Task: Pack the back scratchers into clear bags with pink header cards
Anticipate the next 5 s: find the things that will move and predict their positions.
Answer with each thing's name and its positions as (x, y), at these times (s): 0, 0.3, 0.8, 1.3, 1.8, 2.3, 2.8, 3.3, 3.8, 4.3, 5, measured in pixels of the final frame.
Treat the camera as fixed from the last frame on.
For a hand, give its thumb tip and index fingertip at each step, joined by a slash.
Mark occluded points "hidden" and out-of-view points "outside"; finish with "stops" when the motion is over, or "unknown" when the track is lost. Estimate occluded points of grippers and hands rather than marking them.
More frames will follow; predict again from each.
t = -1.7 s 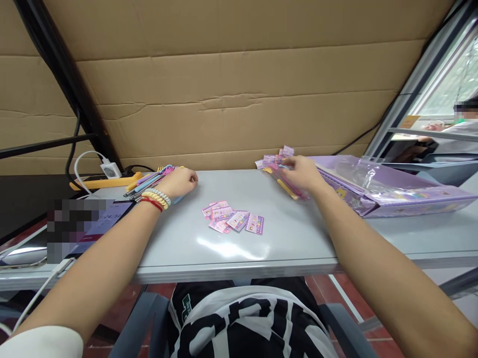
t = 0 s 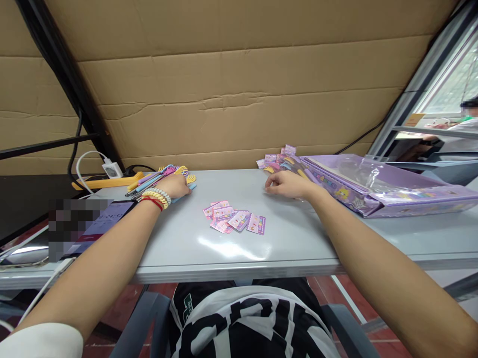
blue handle grip: hidden hidden hidden hidden hidden hidden hidden (195, 178) (190, 188) stops
left hand: (190, 193)/(185, 193) (191, 189)/(187, 188) (230, 204)/(219, 206) (233, 215)/(223, 209) (234, 224)/(225, 211) (235, 221)/(232, 211) (190, 192)/(182, 191) (194, 178)/(190, 183) (189, 180)/(187, 181) (176, 190)/(172, 186) (189, 167)/(188, 164)
right hand: (267, 193)/(269, 192) (255, 220)/(259, 207) (247, 224)/(252, 213) (236, 217)/(242, 212) (237, 228)/(238, 213) (236, 223)/(237, 210) (261, 188)/(264, 184) (258, 195)/(260, 190) (258, 197)/(260, 194) (258, 199)/(260, 194) (256, 188)/(257, 186)

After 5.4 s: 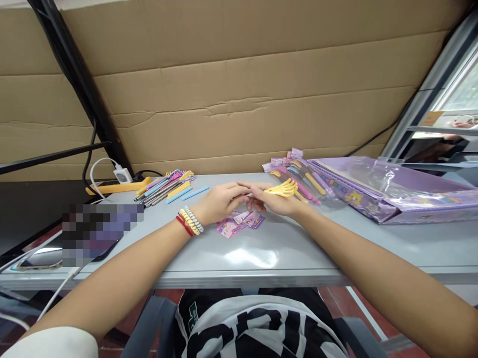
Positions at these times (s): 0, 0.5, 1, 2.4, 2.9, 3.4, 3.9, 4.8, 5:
yellow telescopic back scratcher: (267, 192) (297, 166) (296, 170) (285, 173) (281, 177) (280, 177) (280, 178) (271, 182) (258, 178)
yellow handle grip: hidden hidden hidden (212, 186) (223, 188) (226, 186) (228, 190) (233, 194) (224, 191)
left hand: (248, 199)/(254, 197) (187, 188)/(183, 189) (185, 188)/(177, 190) (220, 185)/(202, 192) (228, 189)/(229, 193) (230, 187)/(232, 188) (232, 192)/(236, 192) (239, 196)/(240, 201) (232, 193)/(232, 198)
right hand: (248, 186)/(233, 187) (288, 147)/(270, 162) (275, 158)/(265, 169) (275, 160)/(261, 177) (268, 170)/(254, 178) (269, 172)/(255, 178) (268, 174)/(254, 181) (257, 178)/(248, 189) (275, 160)/(268, 175)

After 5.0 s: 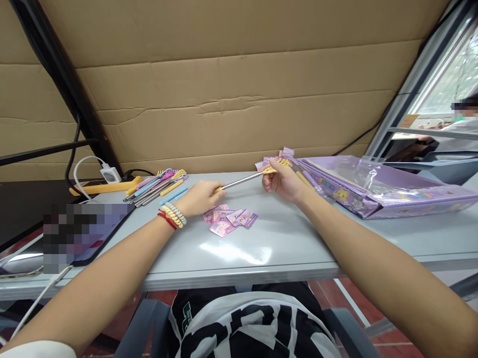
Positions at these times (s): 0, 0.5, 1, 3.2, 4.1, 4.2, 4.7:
yellow telescopic back scratcher: (251, 177) (243, 181) (245, 183) (275, 159) (259, 162) (259, 162) (237, 173)
yellow handle grip: (217, 190) (212, 186) (214, 188) (177, 174) (165, 169) (165, 169) (210, 176)
left hand: (225, 192)/(225, 196) (213, 190)/(217, 188) (214, 192)/(215, 188) (184, 173)/(184, 177) (178, 168)/(165, 177) (176, 168)/(164, 176) (218, 174)/(199, 182)
right hand: (267, 159)/(260, 173) (266, 173)/(270, 173) (271, 171)/(267, 176) (373, 146)/(387, 140) (386, 144)/(363, 145) (384, 146)/(363, 147) (267, 166)/(265, 166)

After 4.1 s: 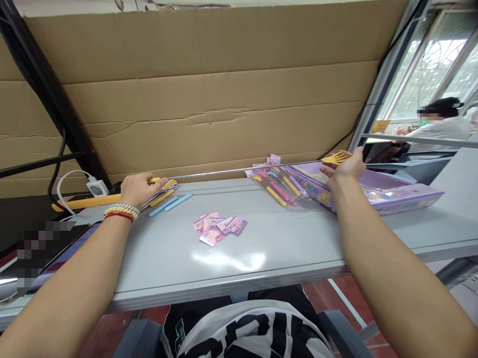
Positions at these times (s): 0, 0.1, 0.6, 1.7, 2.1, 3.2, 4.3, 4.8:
yellow telescopic back scratcher: (246, 170) (247, 170) (227, 181) (243, 168) (242, 170) (224, 189) (236, 166) (234, 168)
yellow handle grip: (155, 180) (155, 180) (200, 185) (151, 183) (149, 182) (212, 192) (162, 181) (146, 179)
left hand: (168, 179)/(155, 188) (166, 178)/(154, 188) (208, 183)/(190, 192) (162, 179)/(155, 189) (161, 180)/(152, 188) (222, 191)/(206, 201) (176, 179)/(167, 190) (156, 180)/(149, 183)
right hand: (358, 149)/(339, 151) (357, 151)/(340, 153) (254, 173)/(252, 173) (342, 148)/(342, 146) (340, 149)/(337, 150) (237, 182)/(239, 186) (313, 148)/(311, 149) (325, 152)/(329, 153)

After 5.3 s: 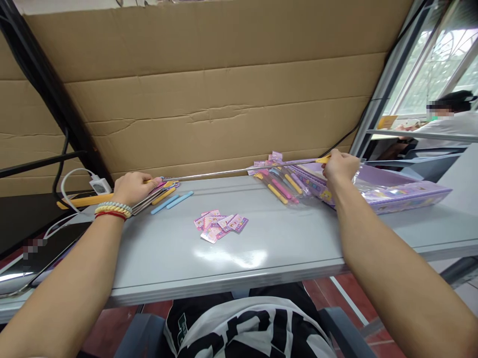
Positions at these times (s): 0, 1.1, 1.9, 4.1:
yellow telescopic back scratcher: (239, 170) (232, 187) (248, 182) (226, 185)
yellow handle grip: (149, 181) (214, 192) (226, 194) (213, 192)
left hand: (162, 179)/(154, 187) (214, 197)/(204, 204) (222, 203)/(214, 209) (213, 198)/(205, 204)
right hand: (330, 153)/(322, 159) (244, 187)/(246, 183) (240, 186)/(236, 186) (326, 151)/(333, 139)

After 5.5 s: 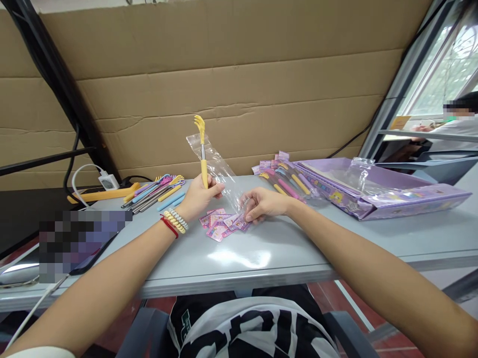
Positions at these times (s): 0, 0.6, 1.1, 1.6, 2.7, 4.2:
yellow telescopic back scratcher: (203, 152) (241, 183) (235, 182) (229, 176) (220, 167) (226, 182)
yellow handle grip: (205, 174) (224, 192) (221, 190) (215, 186) (214, 186) (211, 188)
clear plastic bag: (220, 177) (261, 164) (245, 168) (248, 180) (234, 181) (322, 135)
left hand: (228, 185)/(210, 184) (231, 195)/(215, 206) (225, 194)/(223, 196) (223, 186)/(221, 192) (233, 194)/(228, 174) (215, 187)/(218, 192)
right hand: (246, 223)/(240, 210) (248, 183)/(255, 179) (250, 178)/(252, 178) (251, 178)/(253, 174) (239, 191)/(240, 180) (257, 168)/(261, 174)

